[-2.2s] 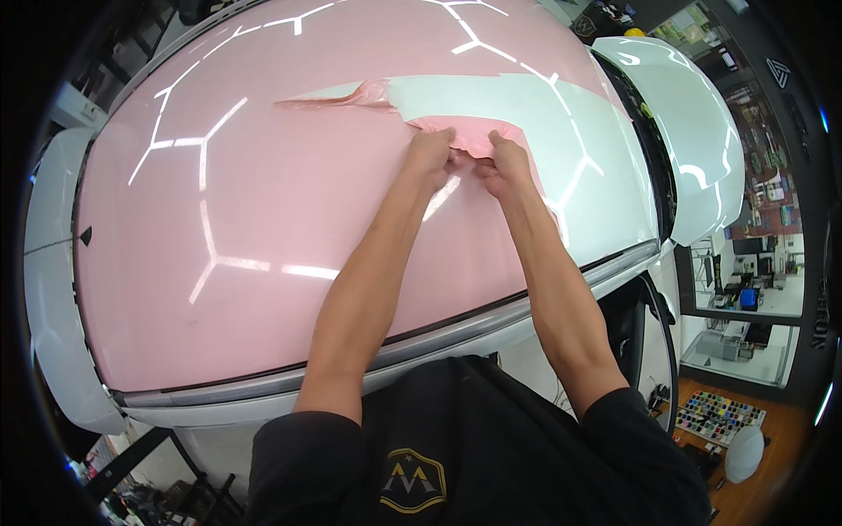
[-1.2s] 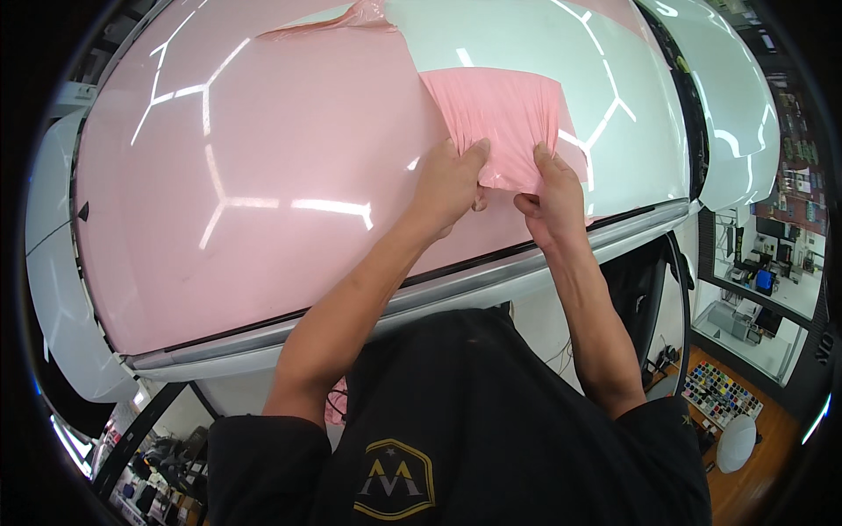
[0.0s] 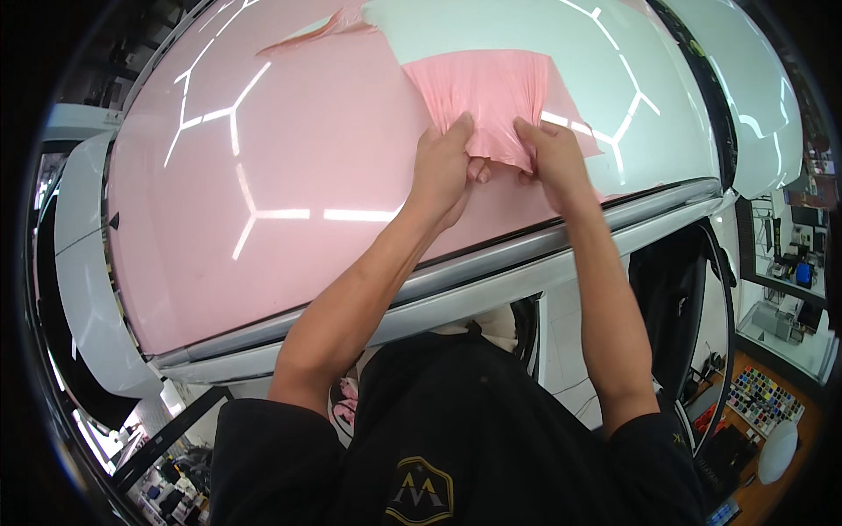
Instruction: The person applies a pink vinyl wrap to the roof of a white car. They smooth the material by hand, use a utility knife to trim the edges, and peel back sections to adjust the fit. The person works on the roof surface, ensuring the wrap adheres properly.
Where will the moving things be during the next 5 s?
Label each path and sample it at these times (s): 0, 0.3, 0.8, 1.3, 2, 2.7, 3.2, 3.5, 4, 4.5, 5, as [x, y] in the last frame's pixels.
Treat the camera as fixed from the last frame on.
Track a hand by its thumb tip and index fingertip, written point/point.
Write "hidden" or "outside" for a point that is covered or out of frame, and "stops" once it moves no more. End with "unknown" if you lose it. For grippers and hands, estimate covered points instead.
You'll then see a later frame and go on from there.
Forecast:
pink vinyl wrap strip: [493, 108] [491, 103] [479, 92] [459, 93] [482, 139] [494, 163] [495, 161] [508, 159] [544, 118] [507, 204] [503, 182]
left hand: [471, 114]/[471, 132] [473, 116]/[469, 139] [447, 37]/[465, 57] [425, 63]/[423, 67] [454, 113]/[465, 119] [462, 148]/[471, 152] [450, 95]/[474, 113] [458, 94]/[484, 104] [514, 63]/[522, 69] [472, 168]/[491, 179] [479, 151]/[478, 165]
right hand: [517, 120]/[513, 137] [497, 49]/[494, 67] [508, 79]/[507, 82] [490, 73]/[489, 75] [518, 103]/[508, 125] [532, 138]/[514, 152] [535, 155]/[521, 180] [562, 106]/[536, 115] [581, 59]/[572, 65] [546, 144]/[529, 148] [549, 123]/[537, 124]

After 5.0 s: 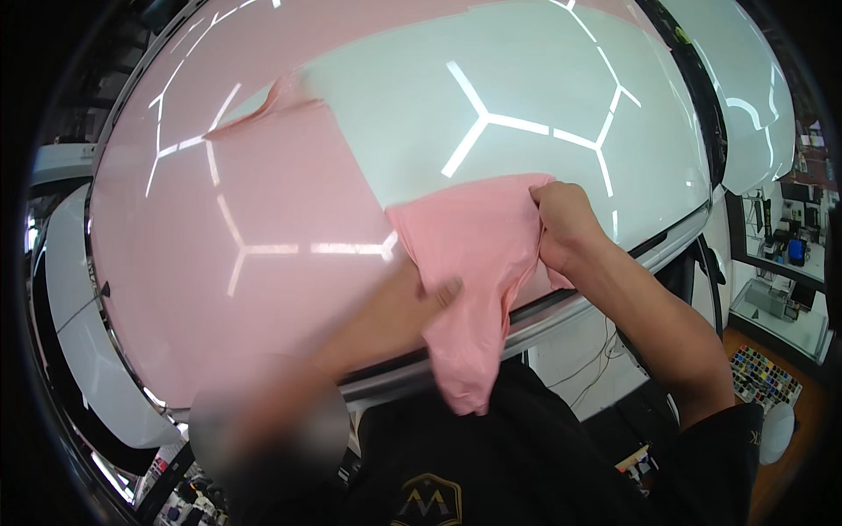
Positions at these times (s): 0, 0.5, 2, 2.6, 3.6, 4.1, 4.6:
pink vinyl wrap strip: [474, 270] [446, 259] [475, 296] [483, 317] [497, 278] [492, 238] [496, 319]
left hand: [445, 260]/[447, 253] [432, 186]/[448, 205] [440, 294]/[453, 289] [444, 345]/[450, 341] [464, 251]/[466, 236] [463, 196]/[462, 197] [470, 302]/[475, 291]
right hand: [524, 190]/[511, 187] [507, 168]/[496, 175] [516, 261]/[504, 245] [526, 307]/[514, 284] [526, 202]/[498, 210] [512, 192]/[492, 195] [535, 278]/[521, 269]

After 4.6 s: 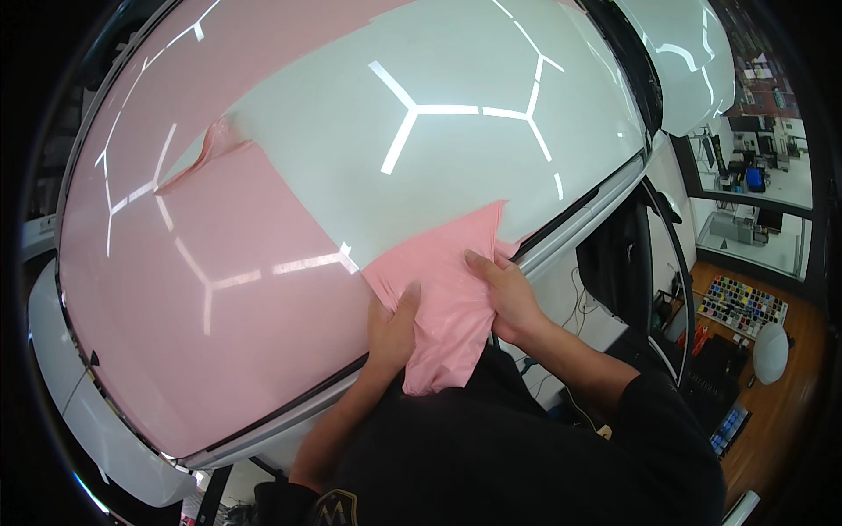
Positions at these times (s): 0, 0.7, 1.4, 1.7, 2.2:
pink vinyl wrap strip: [445, 296] [441, 279] [451, 300] [445, 307] [449, 287]
left hand: [417, 285]/[421, 275] [409, 258]/[416, 266] [416, 302]/[424, 296] [418, 290]/[425, 277] [424, 271]/[445, 261]
right hand: [471, 252]/[458, 247] [465, 228]/[452, 219] [541, 225]/[533, 200] [450, 268]/[412, 239] [438, 256]/[421, 244]

